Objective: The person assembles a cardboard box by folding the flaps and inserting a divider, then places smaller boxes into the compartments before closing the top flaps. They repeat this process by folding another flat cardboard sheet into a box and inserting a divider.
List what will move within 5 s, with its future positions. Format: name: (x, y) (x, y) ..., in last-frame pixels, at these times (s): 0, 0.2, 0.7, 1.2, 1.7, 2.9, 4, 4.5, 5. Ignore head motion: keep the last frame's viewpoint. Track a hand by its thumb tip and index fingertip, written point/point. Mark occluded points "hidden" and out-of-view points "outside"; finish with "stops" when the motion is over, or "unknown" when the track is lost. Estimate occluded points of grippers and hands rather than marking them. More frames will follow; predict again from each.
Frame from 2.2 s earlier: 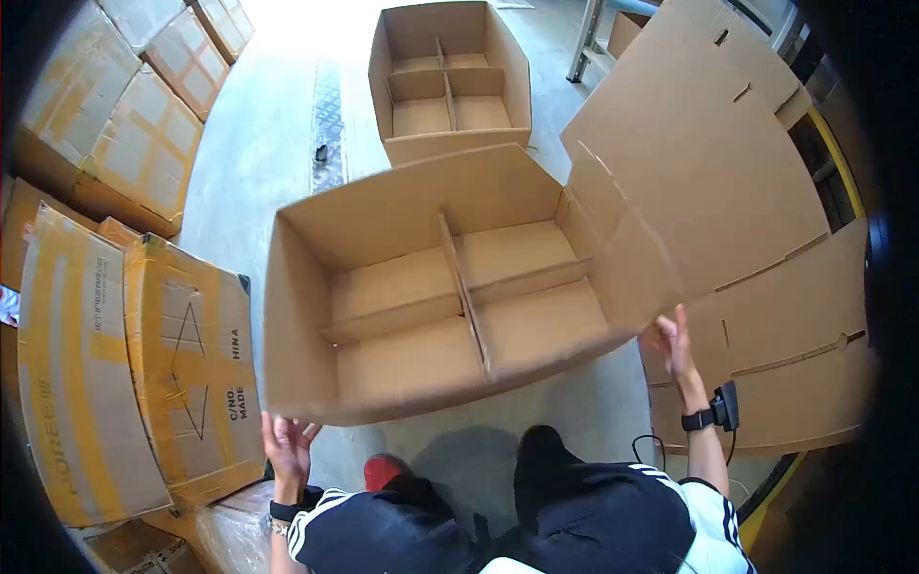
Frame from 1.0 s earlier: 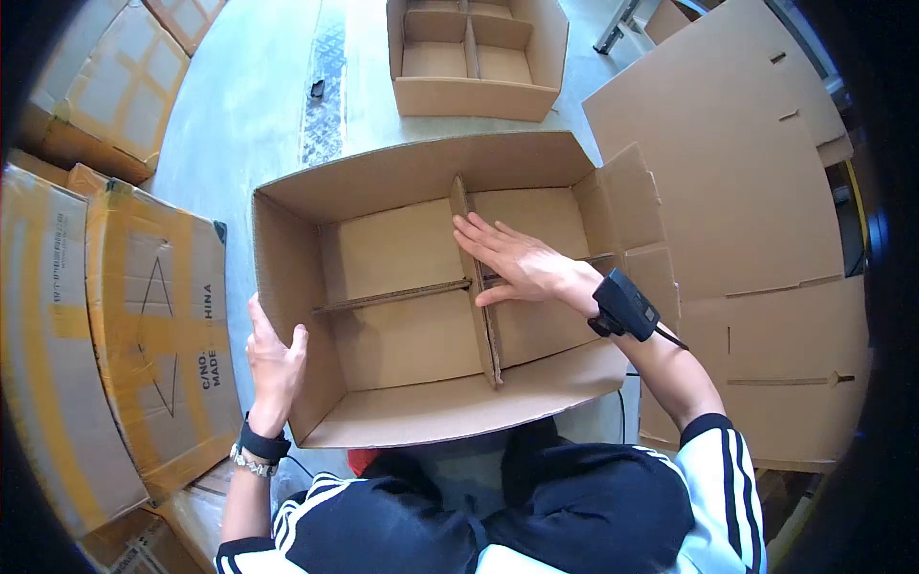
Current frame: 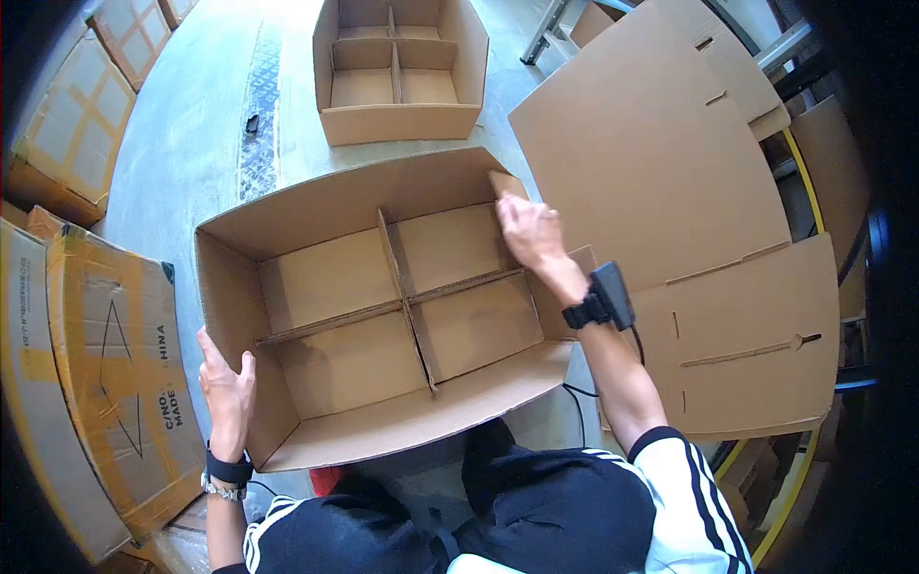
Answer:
left hand: (242, 357)/(203, 325) (241, 356)/(202, 323) (241, 356)/(200, 323) (355, 392)/(338, 317) (454, 348)/(448, 284) stops
right hand: (500, 206)/(507, 206) (486, 222)/(498, 202) (488, 220)/(535, 177) (490, 260)/(528, 192) (492, 259)/(529, 190) (511, 227)/(496, 211) (511, 244)/(506, 233) (583, 217)/(573, 206) (497, 318)/(515, 267)

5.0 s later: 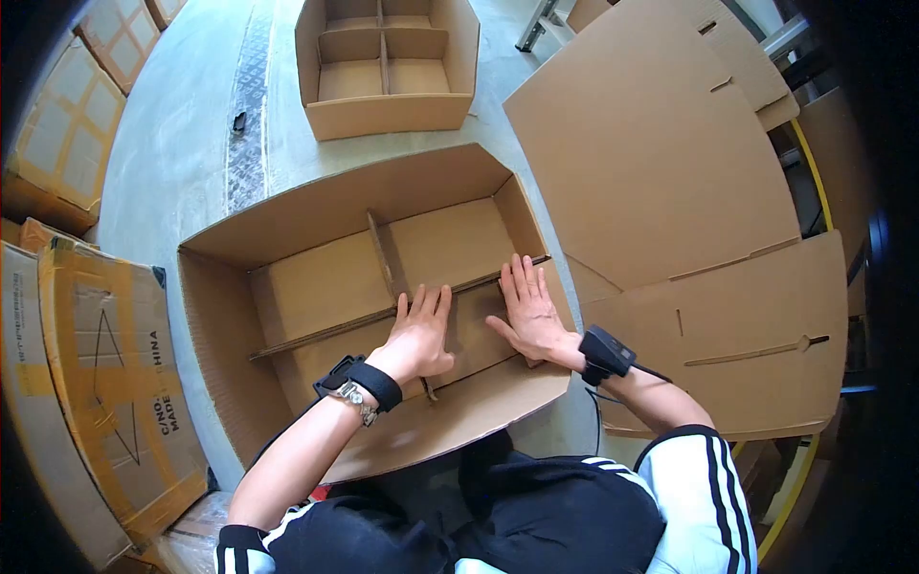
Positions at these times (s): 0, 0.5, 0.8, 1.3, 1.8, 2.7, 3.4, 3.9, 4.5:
assembled cardboard box with four compartments: (388, 309) (389, 310) (386, 309) (387, 308) (390, 308) (332, 285) (233, 133) (155, 56) (171, 89)
right hand: (491, 319)/(510, 265) (571, 326)/(522, 316) (555, 319)/(530, 322) (552, 322)/(554, 322) (548, 318)/(551, 315) (544, 323)/(550, 316) (504, 269)/(519, 257) (130, 170)/(109, 145) (726, 141)/(739, 88)

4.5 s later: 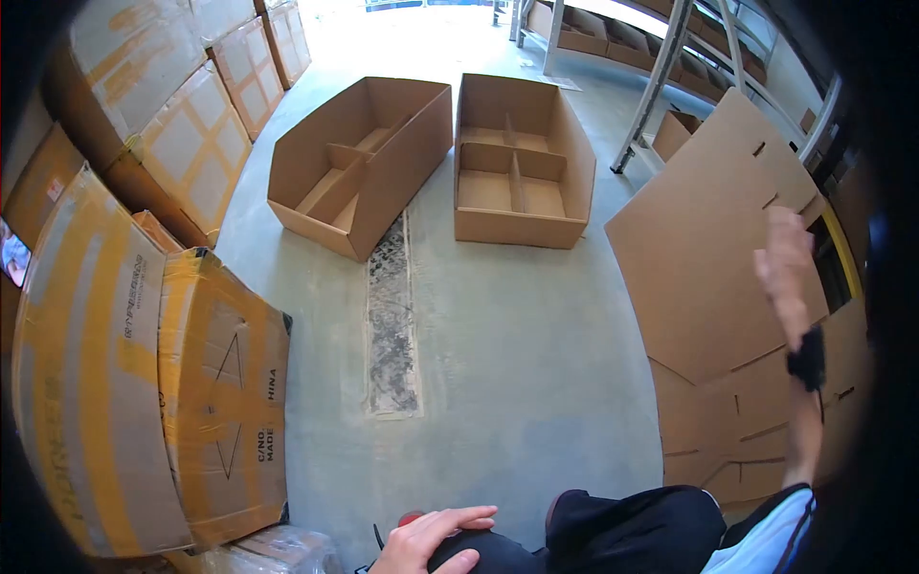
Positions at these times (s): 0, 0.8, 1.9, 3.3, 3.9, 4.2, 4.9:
foldable cardboard box blank with slotted flaps: (718, 244) (726, 246) (673, 253) (484, 367) (580, 385) (582, 359) (592, 396)
left hand: (477, 559)/(488, 516) (499, 567)/(511, 527) outside/(500, 546) (91, 365)/(69, 353) (61, 331)/(36, 329) unknown
right hand: (769, 253)/(777, 210) (811, 292)/(822, 287) (818, 276)/(830, 263) (670, 469)/(719, 405) (799, 452)/(813, 391) (778, 441)/(799, 395) (773, 429)/(786, 386)

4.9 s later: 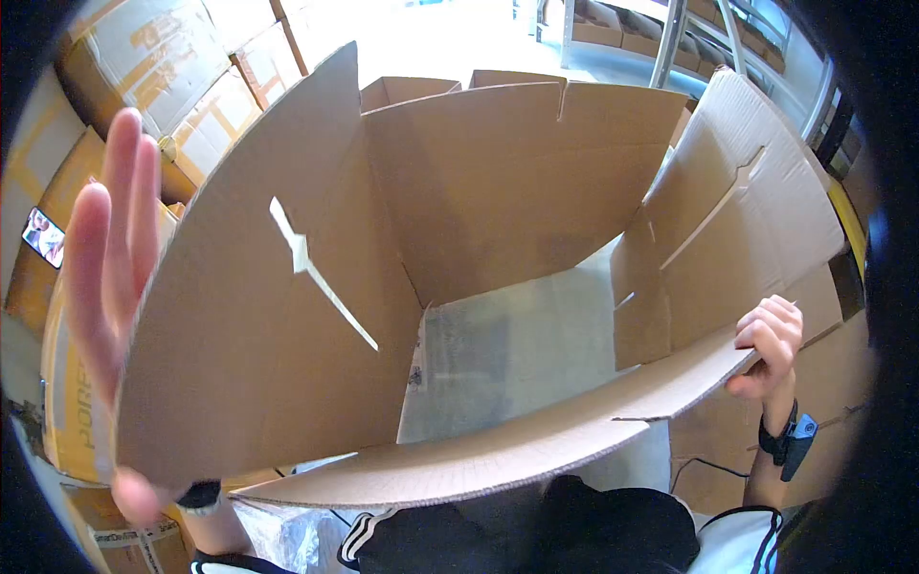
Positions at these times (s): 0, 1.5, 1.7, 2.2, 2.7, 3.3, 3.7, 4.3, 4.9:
foldable cardboard box blank with slotted flaps: (481, 309) (548, 278) (552, 280) (553, 279) (552, 278) (555, 278) (549, 270) (556, 275) (565, 275)
left hand: (142, 544)/(79, 182) (454, 319)/(430, 267) unknown
right hand: (724, 388)/(749, 348) (591, 202)/(590, 224) (592, 210)/(583, 231) (598, 221)/(583, 243) (599, 222)/(585, 244) (614, 201)/(601, 223) (568, 222)/(571, 241) (545, 302)/(548, 306) (778, 162)/(791, 134)

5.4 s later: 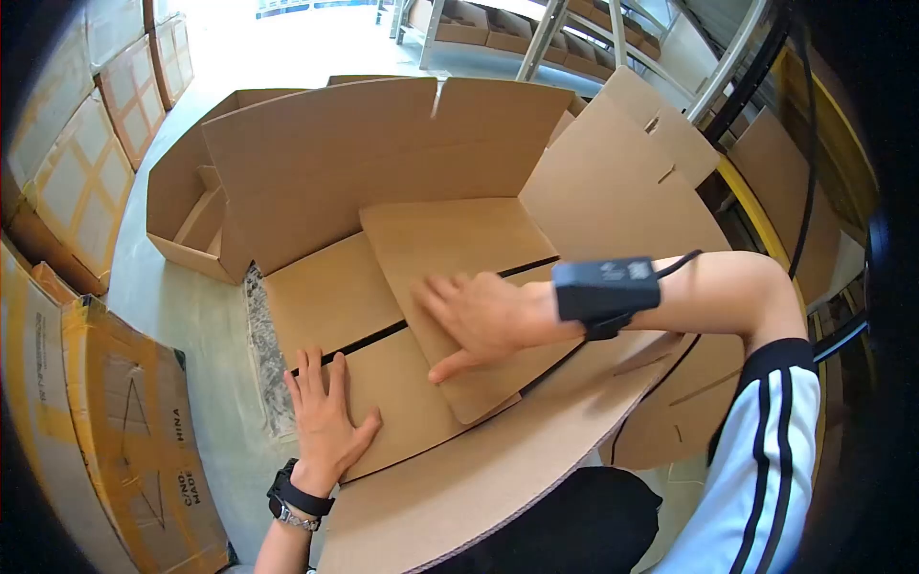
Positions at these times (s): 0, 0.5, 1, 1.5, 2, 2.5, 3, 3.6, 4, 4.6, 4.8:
foldable cardboard box blank with slotted flaps: (438, 316) (413, 322) (423, 322) (433, 318) (439, 320) (435, 319) (438, 323) (455, 316) (467, 309) (446, 315) (448, 325)
right hand: (436, 373)/(435, 286) (419, 383)/(376, 352) (461, 343)/(475, 321) (461, 270)/(451, 222) (469, 306)/(453, 275) (453, 288)/(445, 236) (506, 369)/(500, 340) (676, 408)/(643, 366) (563, 296)/(589, 262) (438, 272)/(447, 252) (456, 283)/(479, 284)

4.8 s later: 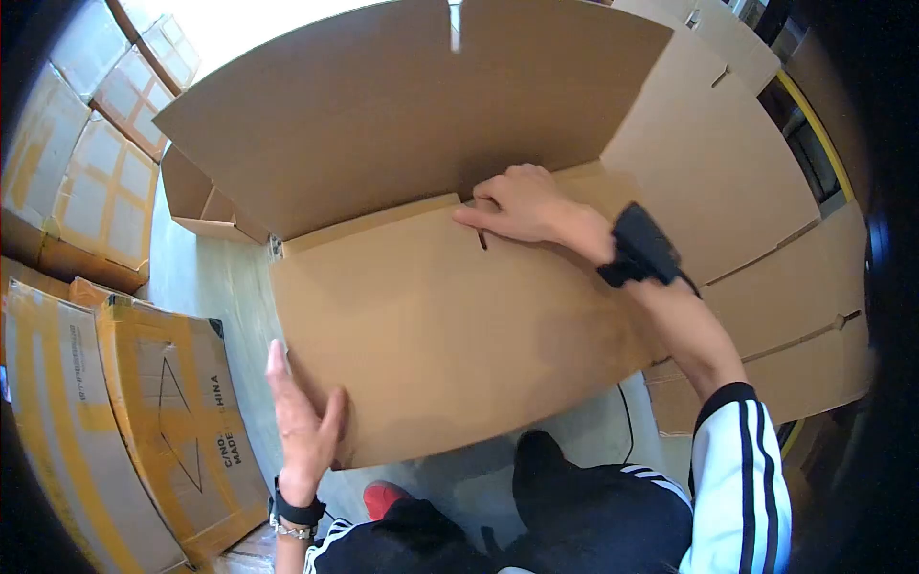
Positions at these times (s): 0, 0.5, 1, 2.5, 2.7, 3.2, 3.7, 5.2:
foldable cardboard box blank with slotted flaps: (452, 265) (460, 325) (461, 346) (502, 340) (501, 336) (489, 337) (486, 336) (473, 325)
left hand: (330, 390)/(275, 341) (292, 394)/(315, 395) (389, 499)/(365, 423) (390, 444)/(345, 424) (370, 421)/(340, 389) (358, 402)/(332, 348) (356, 401)/(332, 351) (339, 405)/(322, 352)
right hand: (461, 214)/(495, 212) (477, 302)/(527, 307) (481, 388)/(515, 392) (602, 376)/(610, 348) (583, 331)/(586, 322) (523, 285)/(514, 263) (494, 321)/(490, 298) (490, 302)/(484, 291)

